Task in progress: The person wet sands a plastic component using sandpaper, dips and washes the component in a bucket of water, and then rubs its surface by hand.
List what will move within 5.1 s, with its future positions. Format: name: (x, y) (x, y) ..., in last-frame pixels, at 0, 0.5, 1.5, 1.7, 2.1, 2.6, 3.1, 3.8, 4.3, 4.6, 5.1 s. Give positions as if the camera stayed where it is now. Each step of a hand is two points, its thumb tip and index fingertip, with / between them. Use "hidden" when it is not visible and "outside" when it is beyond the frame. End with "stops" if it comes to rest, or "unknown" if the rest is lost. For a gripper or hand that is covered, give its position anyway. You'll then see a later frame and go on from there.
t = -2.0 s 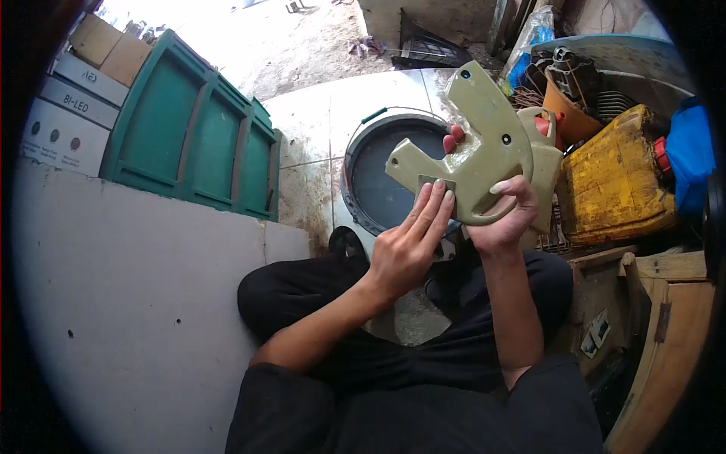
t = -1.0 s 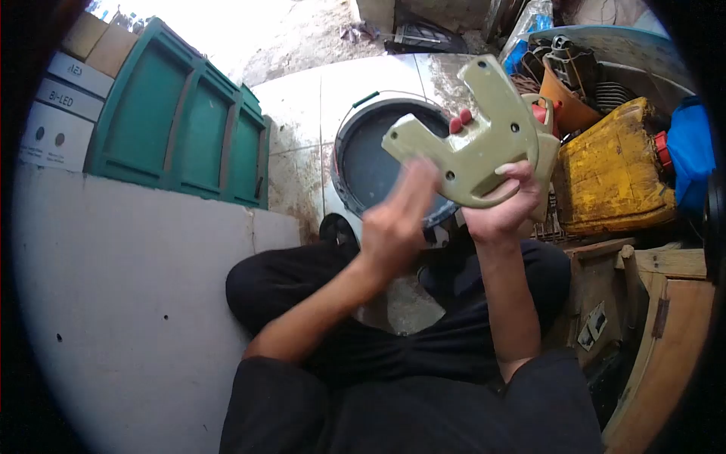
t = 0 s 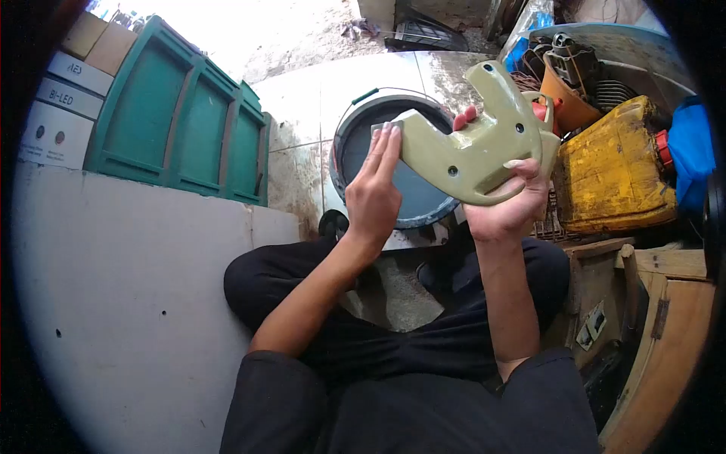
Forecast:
olive green U-shaped plastic cover: (488, 149) (491, 150) (494, 149) (493, 148) (485, 147) (483, 145) (469, 150) (468, 149) (469, 151) (472, 148) (476, 145)
small gray sandpaper piece: (387, 135) (433, 170) (412, 149) (455, 178) (386, 126) (435, 157) (375, 128) (417, 158) (383, 139) (383, 137) (437, 172)
left hand: (383, 169)/(397, 130) (408, 196)/(436, 169) (392, 177)/(419, 140) (429, 203)/(459, 181) (383, 163)/(400, 125) (403, 193)/(441, 161) (367, 167)/(385, 119) (394, 193)/(425, 151) (379, 182)/(397, 133) (380, 172)/(395, 127) (412, 199)/(442, 165)
right hand: (519, 164)/(495, 105) (530, 162)/(500, 108) (527, 167)/(498, 102) (525, 167)/(495, 101) (524, 165)/(486, 95) (522, 164)/(482, 94) (498, 167)/(462, 96) (490, 165)/(463, 100) (489, 166)/(469, 104) (499, 163)/(476, 102) (503, 159)/(481, 102)

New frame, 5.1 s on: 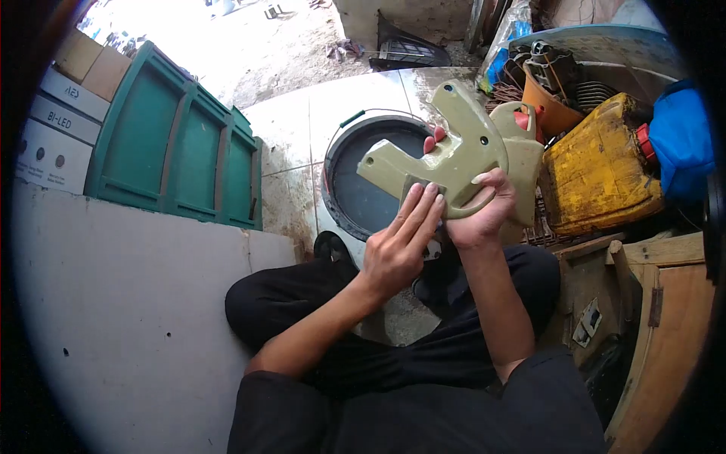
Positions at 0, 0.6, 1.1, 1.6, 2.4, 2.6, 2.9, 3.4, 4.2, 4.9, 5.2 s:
small gray sandpaper piece: (423, 191) (415, 182) (383, 162) (418, 187) (381, 157) (404, 175) (406, 179) (371, 154) (420, 194) (418, 187) (415, 183)
left hand: (401, 218)/(426, 184) (400, 216)/(425, 180) (378, 196)/(394, 160) (391, 217)/(421, 185) (375, 199)/(389, 155) (384, 208)/(416, 171) (385, 215)/(419, 174) (363, 188)/(379, 143) (407, 233)/(431, 191) (393, 212)/(415, 171) (399, 216)/(424, 177)
right hand: (484, 174)/(461, 120) (490, 178)/(466, 118) (499, 175)/(471, 119) (498, 172)/(467, 123) (483, 170)/(461, 133) (483, 171)/(456, 134) (478, 172)/(457, 135) (471, 175)/(447, 134) (474, 173)/(453, 131) stops

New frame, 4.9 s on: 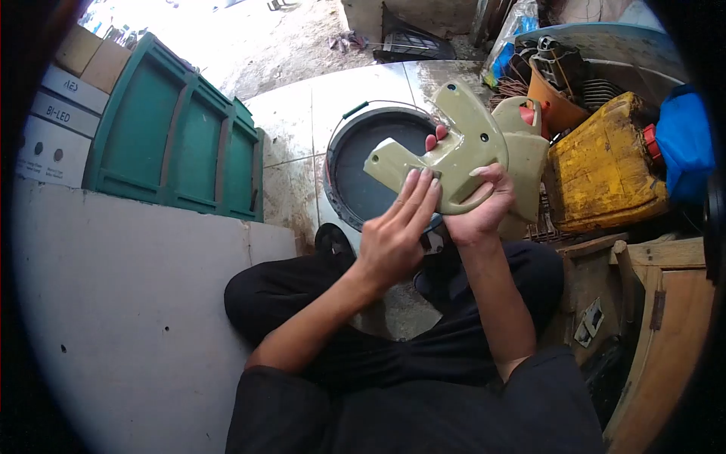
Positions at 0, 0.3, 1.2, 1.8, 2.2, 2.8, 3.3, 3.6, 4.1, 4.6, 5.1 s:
olive green U-shaped plastic cover: (459, 160) (461, 159) (461, 158) (459, 158) (465, 160) (466, 159) (464, 151) (453, 149) (453, 151) (445, 151) (432, 157)
small gray sandpaper piece: (422, 179) (419, 176) (419, 175) (413, 178) (420, 184) (417, 187) (355, 156) (321, 143) (408, 170) (362, 139) (359, 148)
left hand: (396, 204)/(420, 164) (402, 209)/(428, 170) (401, 213)/(431, 172) (396, 212)/(424, 172) (396, 209)/(421, 174) (402, 222)/(429, 185) (346, 158)/(351, 139) (314, 142)/(317, 126) (388, 199)/(413, 165) (361, 175)/(372, 138) (356, 176)/(365, 138)
right hand: (482, 170)/(460, 120) (483, 169)/(462, 119) (480, 168)/(456, 120) (479, 167)/(458, 121) (488, 168)/(468, 120) (489, 163)/(470, 119) (494, 161)/(468, 111) (484, 140)/(453, 114) (464, 146)/(455, 123) (483, 133)/(448, 116) (473, 131)/(429, 120)

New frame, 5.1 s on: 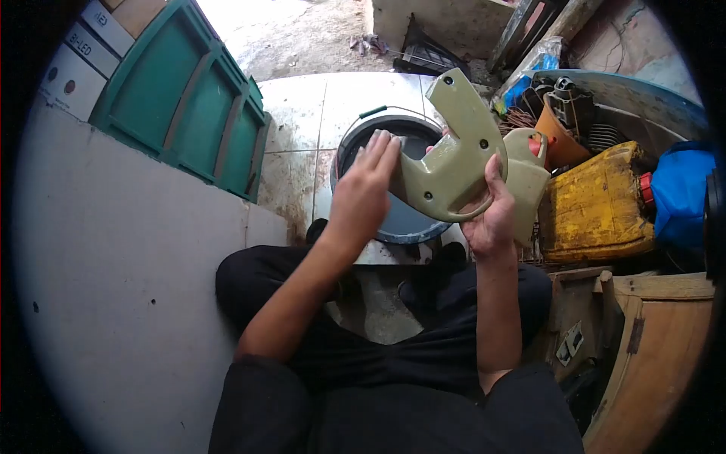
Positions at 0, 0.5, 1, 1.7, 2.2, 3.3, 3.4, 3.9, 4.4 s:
olive green U-shaped plastic cover: (458, 169) (437, 173) (435, 176) (442, 176) (464, 169) (474, 167) (473, 166) (457, 168) (441, 179)
small gray sandpaper piece: (388, 148) (386, 164) (392, 169) (381, 147) (399, 152) (387, 136) (387, 135) (378, 130) (347, 119)
left hand: (380, 174)/(396, 139) (391, 189)/(393, 155) (385, 198)/(398, 160) (378, 178)/(383, 136) (392, 188)/(411, 144) (367, 180)/(393, 136) (359, 173)/(394, 130) (357, 165)/(381, 124) (341, 128)/(347, 105)
right hand: (500, 153)/(460, 135) (458, 172)/(438, 155) (451, 169)/(429, 179) (465, 161)/(436, 152) (502, 158)/(472, 134) (519, 168)/(499, 138) (519, 167)/(499, 138) (492, 161)/(470, 140) (462, 160)/(452, 147)

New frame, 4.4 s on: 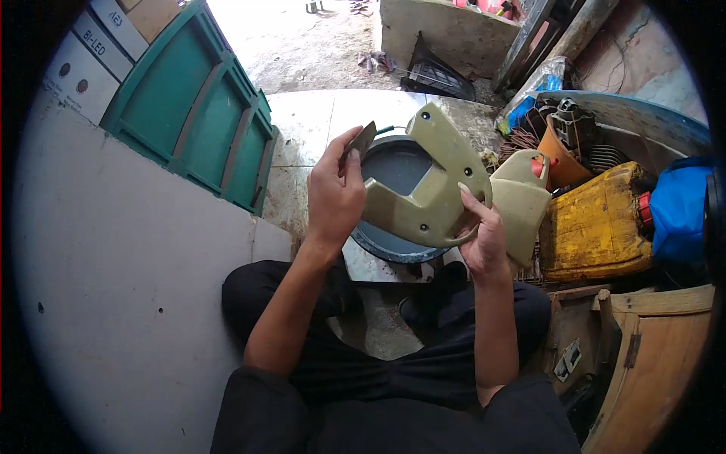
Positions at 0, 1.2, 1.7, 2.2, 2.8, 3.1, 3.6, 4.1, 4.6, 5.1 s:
olive green U-shaped plastic cover: (447, 202) (441, 219) stops
small gray sandpaper piece: (360, 142) (381, 148) (377, 145) (377, 147) (385, 155) (380, 157) (379, 158) (379, 155) stops
left hand: (354, 151)/(360, 129) (373, 172)/(388, 148) (370, 174)/(385, 150) (370, 173)/(384, 145) (382, 180)/(394, 159) (380, 182)/(394, 159) (379, 182)/(391, 158) (380, 184)/(389, 159) (376, 177)/(390, 154) (373, 185)/(384, 153)
right hand: (468, 184)/(459, 171) (459, 199)/(448, 187) stops

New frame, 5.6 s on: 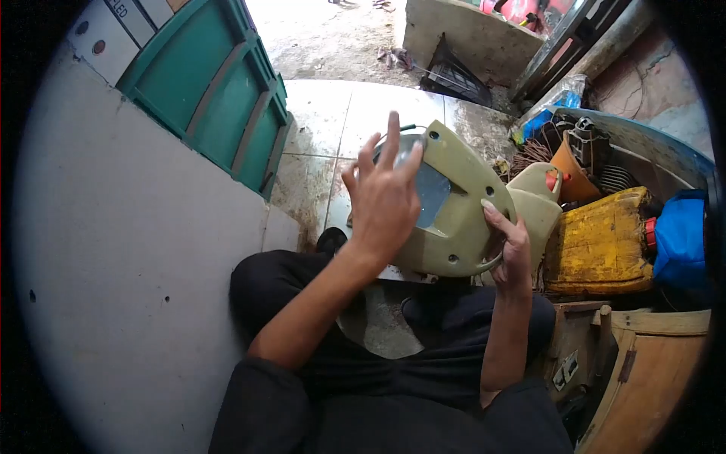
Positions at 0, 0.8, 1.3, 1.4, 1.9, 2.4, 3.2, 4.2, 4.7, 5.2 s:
small gray sandpaper piece: (411, 148) (411, 160) (393, 156) (406, 147) (403, 155) (401, 156) (412, 165) stops
left hand: (403, 175)/(415, 147) (406, 184)/(417, 157) (386, 161)/(397, 140) (394, 160)/(406, 136) (394, 178)/(408, 158) (403, 192)/(418, 155) (407, 203)/(419, 155) (416, 211)/(433, 167) (415, 209)/(425, 159) (422, 211)/(429, 161)
right hand: (486, 206)/(480, 191) (491, 204)/(483, 188) (490, 207)/(481, 189) (491, 207)/(482, 189) (488, 210)/(481, 194) (478, 210)/(473, 198) (479, 211)/(473, 195) (477, 211)/(470, 199) stops

